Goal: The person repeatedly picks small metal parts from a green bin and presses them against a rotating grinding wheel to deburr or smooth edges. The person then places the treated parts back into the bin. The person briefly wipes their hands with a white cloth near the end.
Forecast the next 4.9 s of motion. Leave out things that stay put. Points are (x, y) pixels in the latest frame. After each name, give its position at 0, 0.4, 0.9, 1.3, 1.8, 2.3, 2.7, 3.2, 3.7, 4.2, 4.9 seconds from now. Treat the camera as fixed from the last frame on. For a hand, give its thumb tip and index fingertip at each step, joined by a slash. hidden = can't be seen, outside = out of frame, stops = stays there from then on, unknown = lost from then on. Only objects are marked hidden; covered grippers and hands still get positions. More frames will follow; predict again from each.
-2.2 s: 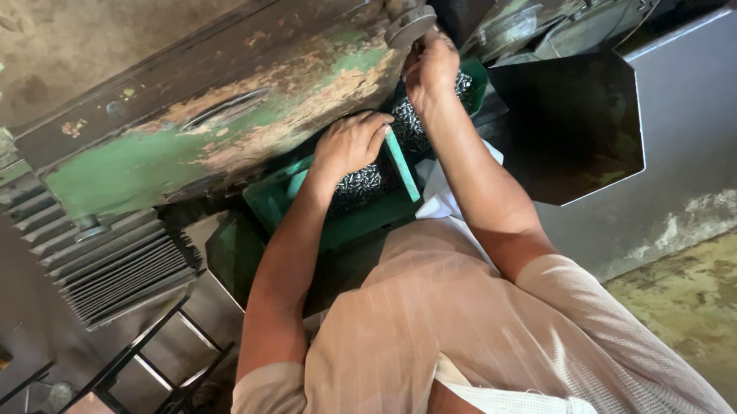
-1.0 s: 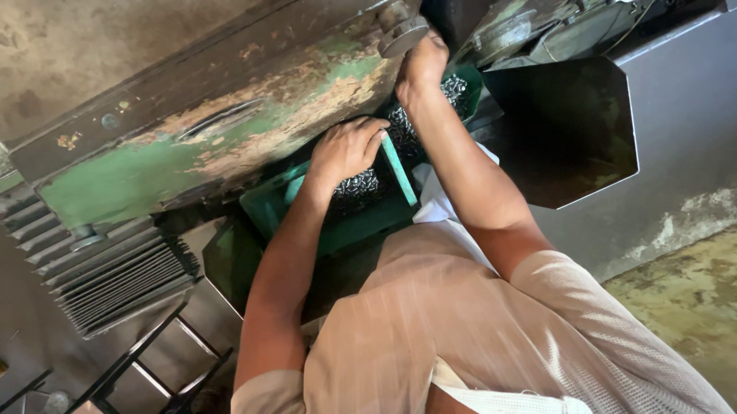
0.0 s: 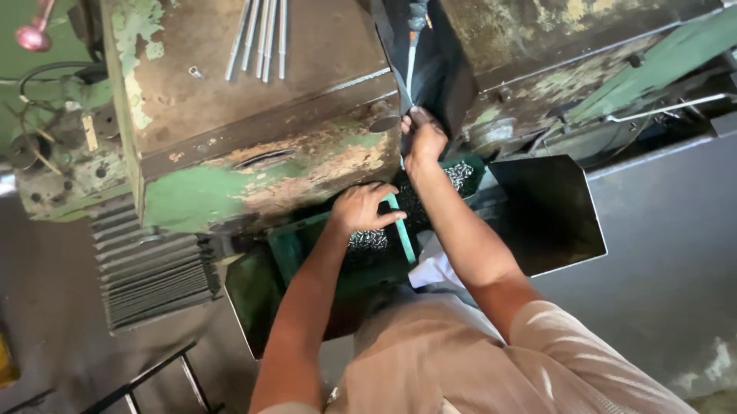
handful of small metal pins: (412, 122) (414, 124) (421, 139) (426, 151) (421, 153) (420, 141) (418, 133) stops
right hand: (415, 111)/(416, 109) (413, 112)/(413, 110) (421, 115)/(420, 110) (431, 143)/(432, 136) (427, 143)/(426, 136) (424, 127)/(422, 119) (423, 122)/(422, 115) (423, 116)/(424, 111) stops

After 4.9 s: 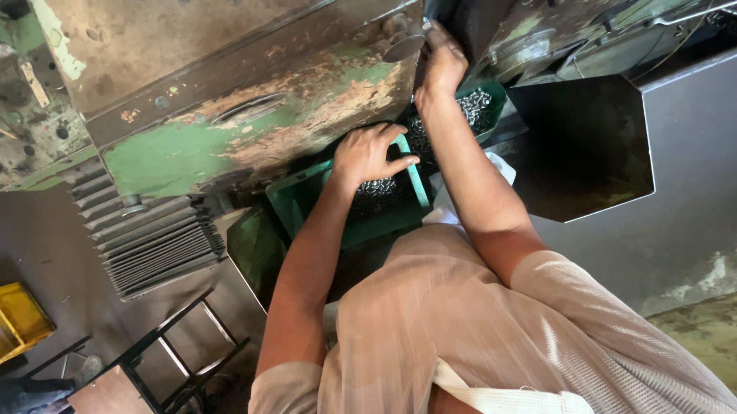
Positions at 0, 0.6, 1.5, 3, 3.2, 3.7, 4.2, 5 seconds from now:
handful of small metal pins: (426, 48) (427, 50) (434, 62) (442, 90) (437, 87) (429, 57) stops
right hand: (431, 29)/(430, 21) (432, 29)/(429, 22) (446, 49)/(445, 43) (454, 69)/(446, 65) (445, 69)/(441, 63) (433, 33)/(428, 25) (436, 31)/(432, 29) (434, 39)/(434, 30)

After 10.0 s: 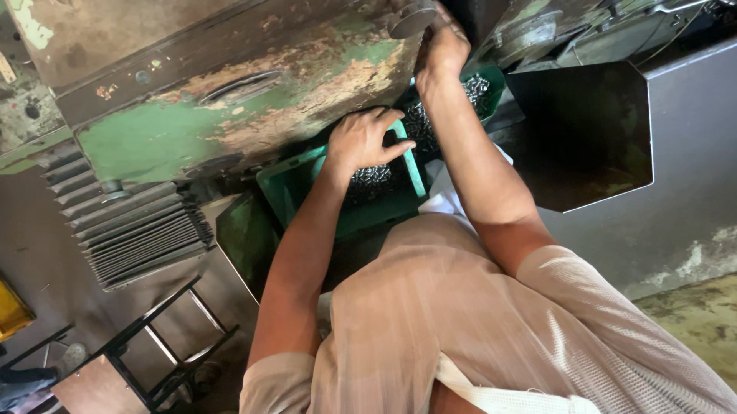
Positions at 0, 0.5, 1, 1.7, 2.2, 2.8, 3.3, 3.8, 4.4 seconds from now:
right hand: (435, 10)/outside (432, 9)/(430, 3) (431, 11)/(431, 3) (444, 23)/(441, 24) (444, 23)/(437, 14) (439, 15)/(440, 2) (435, 10)/(432, 4) (436, 11)/(433, 9) (438, 13)/(434, 10)

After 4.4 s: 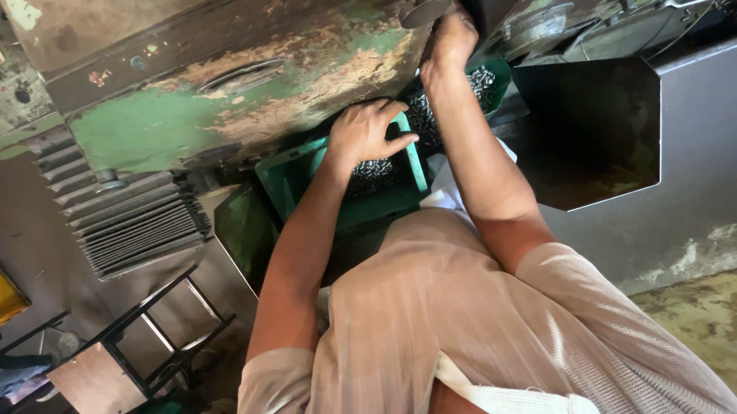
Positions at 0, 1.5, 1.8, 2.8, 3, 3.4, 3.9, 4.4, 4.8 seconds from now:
right hand: outside (445, 21)/(439, 15) (444, 17)/(439, 7) (443, 3)/outside (445, 1)/outside outside/(445, 4) (445, 3)/(446, 4) (445, 1)/(442, 4) (453, 9)/(446, 4)

